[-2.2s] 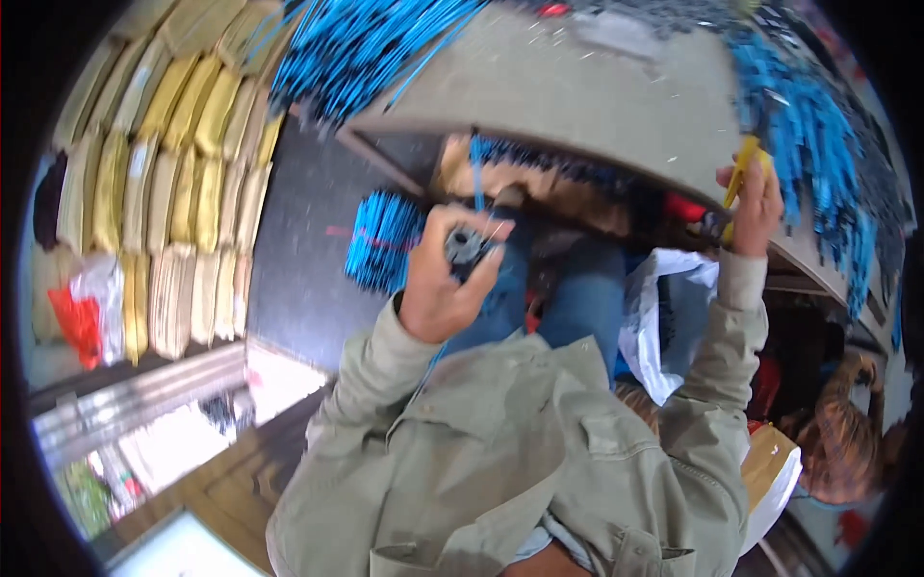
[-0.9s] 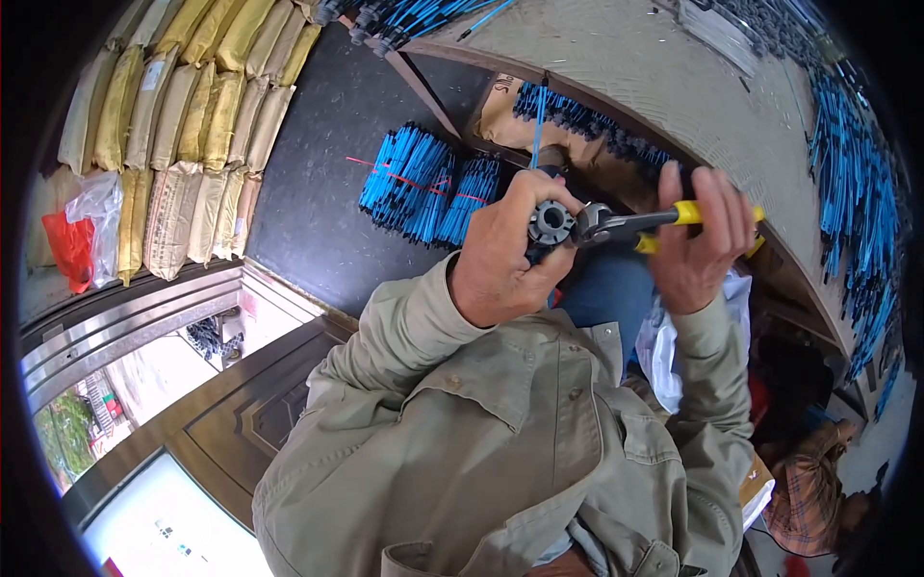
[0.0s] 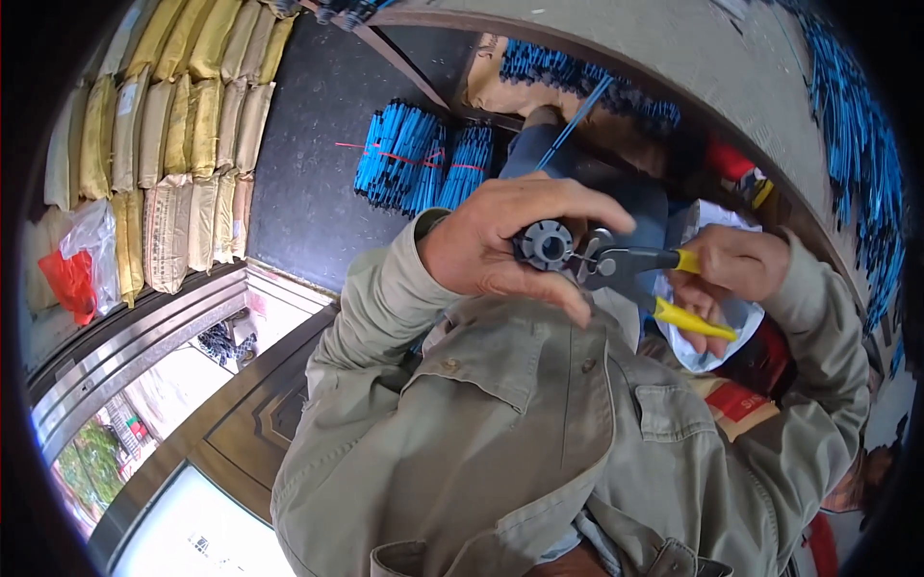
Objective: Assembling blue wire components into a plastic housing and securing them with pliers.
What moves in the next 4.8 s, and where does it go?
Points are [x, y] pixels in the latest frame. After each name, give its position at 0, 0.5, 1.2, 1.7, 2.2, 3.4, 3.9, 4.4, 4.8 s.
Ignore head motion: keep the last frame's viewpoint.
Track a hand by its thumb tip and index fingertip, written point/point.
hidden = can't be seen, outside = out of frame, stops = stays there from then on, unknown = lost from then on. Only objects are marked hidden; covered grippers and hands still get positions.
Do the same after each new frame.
yellow-handled pliers: [650, 283] [647, 307] [652, 287] [654, 246] [651, 242] [660, 180] [672, 231] [602, 174] [733, 239]
blue umbrella rib assembly with gray hub: [540, 248] [546, 248] [557, 230] [551, 219] [545, 219] [582, 229] [578, 278] [518, 233] [495, 255]
left hand: [570, 303]/[598, 228] [565, 336]/[608, 255] [584, 307]/[619, 237] [592, 296]/[605, 203] [595, 291]/[604, 209] [584, 357]/[630, 161] [405, 245]/[403, 193] [535, 323]/[514, 156] [522, 321]/[550, 216]
right hand: [702, 340]/[694, 287] [706, 359]/[648, 324] [707, 358]/[648, 296] [675, 259]/[671, 227] [669, 252]/[670, 230] [603, 224]/[604, 201] [615, 275]/[608, 259] [555, 239]/[554, 216] [677, 217]/[671, 192]

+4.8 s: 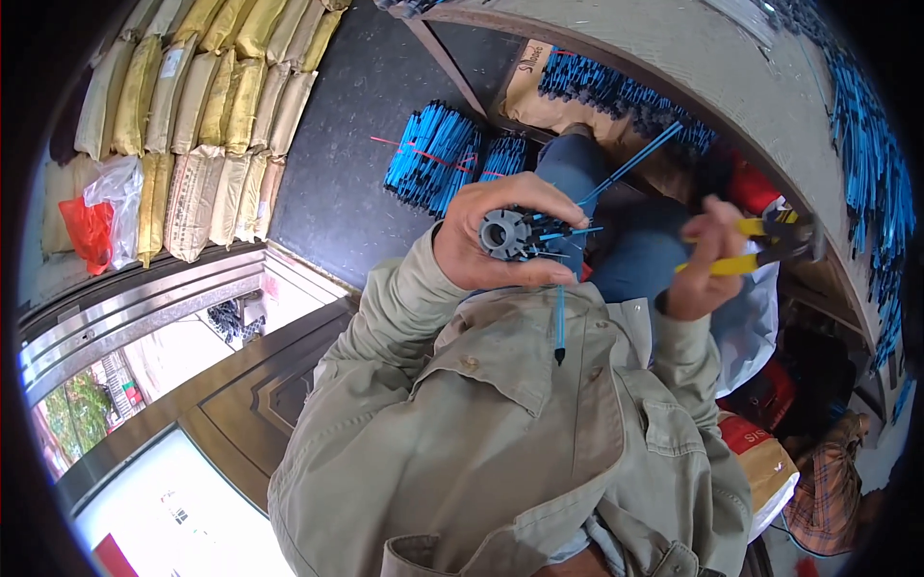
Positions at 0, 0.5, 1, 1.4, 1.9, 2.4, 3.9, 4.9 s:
yellow-handled pliers: [754, 245] [608, 175] [611, 172] [703, 240] [663, 155] [666, 246] [672, 212] [665, 222]
blue umbrella rib assembly with gray hub: [525, 235] [546, 224] [543, 223] [540, 221] [558, 238] [554, 226] [540, 207] [537, 205]
left hand: [544, 309]/[583, 198] [588, 283]/[606, 154] [577, 280]/[595, 233] [594, 243]/[587, 225] [594, 262]/[588, 236] [592, 241]/[589, 215] [577, 238]/[578, 209] [580, 238]/[576, 210]
right hand: [701, 221]/[697, 197] [580, 197]/[572, 188] [581, 196]/[578, 184] [668, 255]/[667, 233] [602, 227]/[604, 203] [688, 243]/[680, 211] [675, 169]/[678, 172] [682, 196]/[679, 190]

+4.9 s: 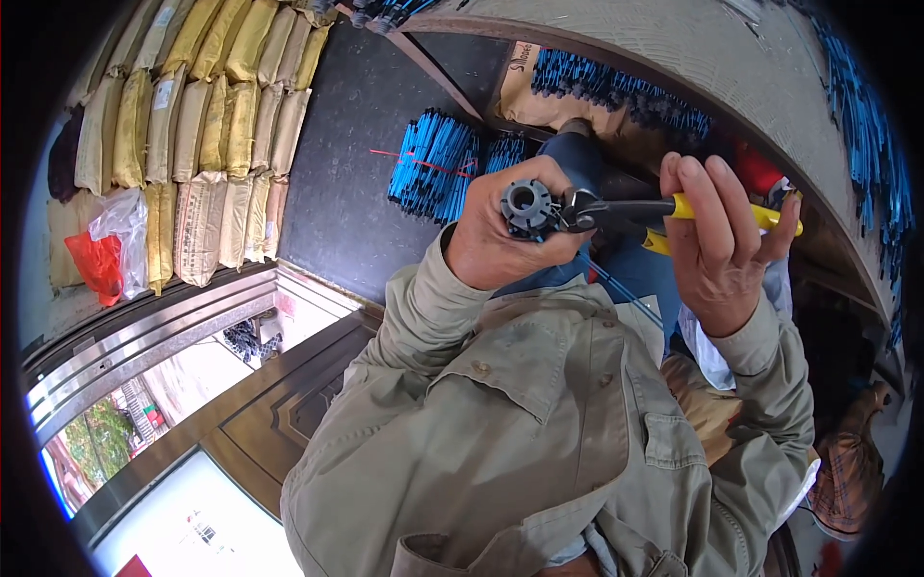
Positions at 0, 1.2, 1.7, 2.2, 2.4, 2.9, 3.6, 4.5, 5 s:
yellow-handled pliers: [664, 221] [655, 304] [658, 292] [669, 242] [652, 237] [683, 239] [607, 241] [726, 249] [765, 80]
blue umbrella rib assembly with gray hub: [531, 213] [540, 256] [538, 246] [555, 233] [542, 226] [571, 215] [532, 206] [587, 226] [482, 160]
left hand: [578, 243]/[571, 216] [560, 329]/[597, 244] [566, 316]/[597, 231] [602, 300]/[609, 217] [601, 280]/[595, 205] [618, 289]/[616, 205] [584, 263]/[578, 188] [603, 285]/[633, 208] [350, 103]/[407, 67]
right hand: [680, 191]/[675, 187] [683, 329]/[642, 272] [691, 320]/[652, 272] [699, 258]/[697, 212] [684, 258]/[689, 224] [696, 264]/[722, 251] [622, 257]/[634, 241] [745, 279]/[751, 240] [746, 103]/[773, 89]

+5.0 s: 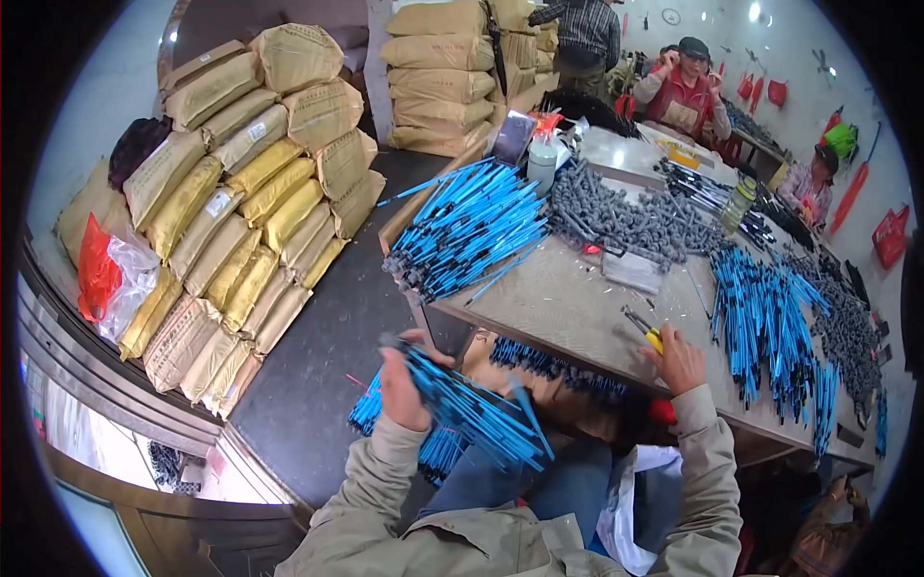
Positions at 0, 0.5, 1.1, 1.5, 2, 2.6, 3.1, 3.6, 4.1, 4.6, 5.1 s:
blue umbrella rib assembly with gray hub: [465, 407] [502, 438] [510, 458] [497, 451] [506, 447] [535, 463] [533, 474] [530, 481] stops
left hand: [402, 350]/[433, 338] [406, 374]/[440, 373] [450, 389]/[480, 398] [452, 411]/[480, 414] [495, 440]/[501, 425] [531, 457]/[534, 443] [525, 465]/[524, 471] [526, 468]/[523, 479] [525, 461]/[524, 469] [525, 460]/[523, 470] [519, 466]/[518, 468]
right hand: [641, 358]/[662, 340] [514, 429]/[507, 409] [510, 479]/[508, 453] [499, 472]/[508, 446] [518, 444]/[511, 439] [547, 452]/[541, 446] [541, 469]/[541, 463] [539, 480]/[540, 474] [539, 470]/[538, 467] stops

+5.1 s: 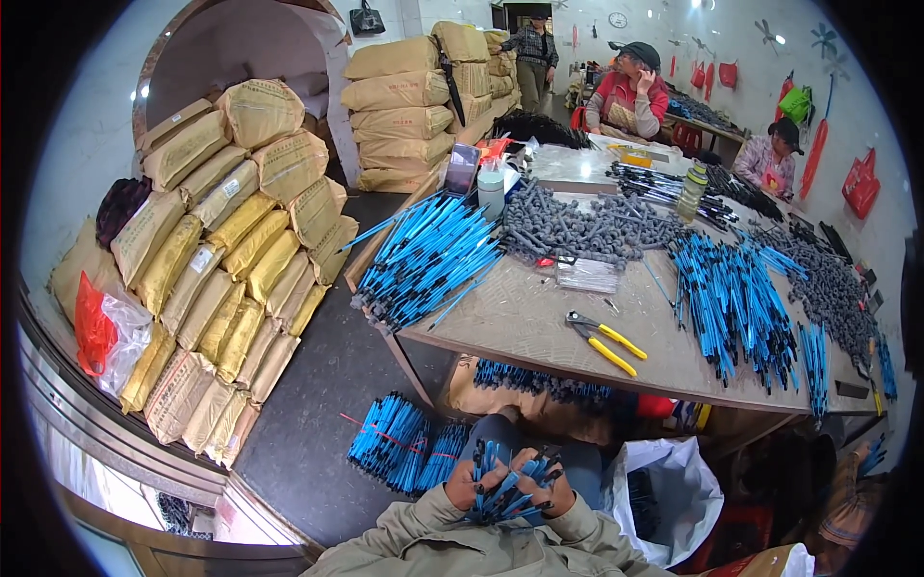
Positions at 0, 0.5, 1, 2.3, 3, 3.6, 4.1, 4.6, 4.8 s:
blue umbrella rib assembly with gray hub: [507, 488] [509, 490] [509, 487] [506, 503] [484, 472] [488, 465] [491, 479] [499, 509] [497, 504]
small gray slotted plastic hub: hidden hidden hidden hidden hidden hidden [581, 272] [563, 361] [552, 401]
left hand: [501, 475]/[501, 478] [506, 488]/[506, 488] [502, 475]/[501, 484] [496, 496]/[493, 498] [485, 473]/[487, 464] [485, 469]/[496, 460] [488, 480]/[499, 469] [491, 509]/[497, 495] [492, 505]/[499, 489]
right hand: [516, 477]/[514, 477] [518, 476]/[516, 474] [515, 480]/[516, 477] [522, 484]/[520, 482] [510, 461]/[511, 446] [593, 231]/[607, 227] [571, 302]/[577, 258] [508, 492]/[504, 470] [515, 484]/[495, 469]

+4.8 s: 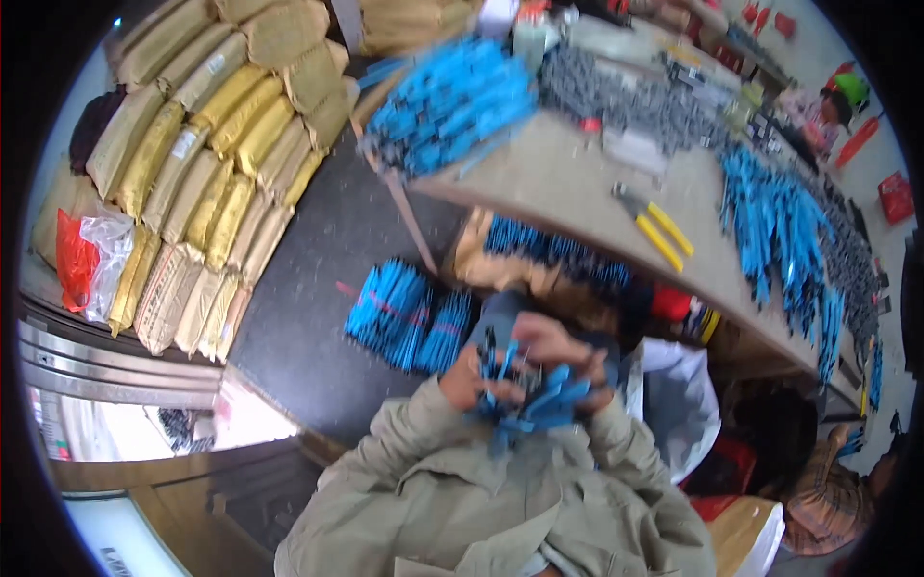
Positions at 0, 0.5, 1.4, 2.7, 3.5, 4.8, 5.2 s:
blue umbrella rib assembly with gray hub: [525, 397] [545, 420] [539, 421] [547, 425] [526, 429] [527, 429] [526, 355]
small gray slotted plastic hub: [603, 277] [553, 395] [550, 399] [560, 402] [543, 415] [545, 422] [544, 337]
left hand: [516, 397]/[525, 378] [540, 414]/[552, 391] [534, 415]/[535, 398] [538, 418]/[535, 387] [516, 412]/[517, 408] [523, 426]/[520, 408] [465, 360]/[467, 339]
right hand: [553, 376]/[529, 354] [559, 406]/[560, 373] [560, 399]/[558, 391] [555, 422]/[562, 393] [546, 433]/[551, 405] [555, 425]/[551, 398] [538, 360]/[553, 342]

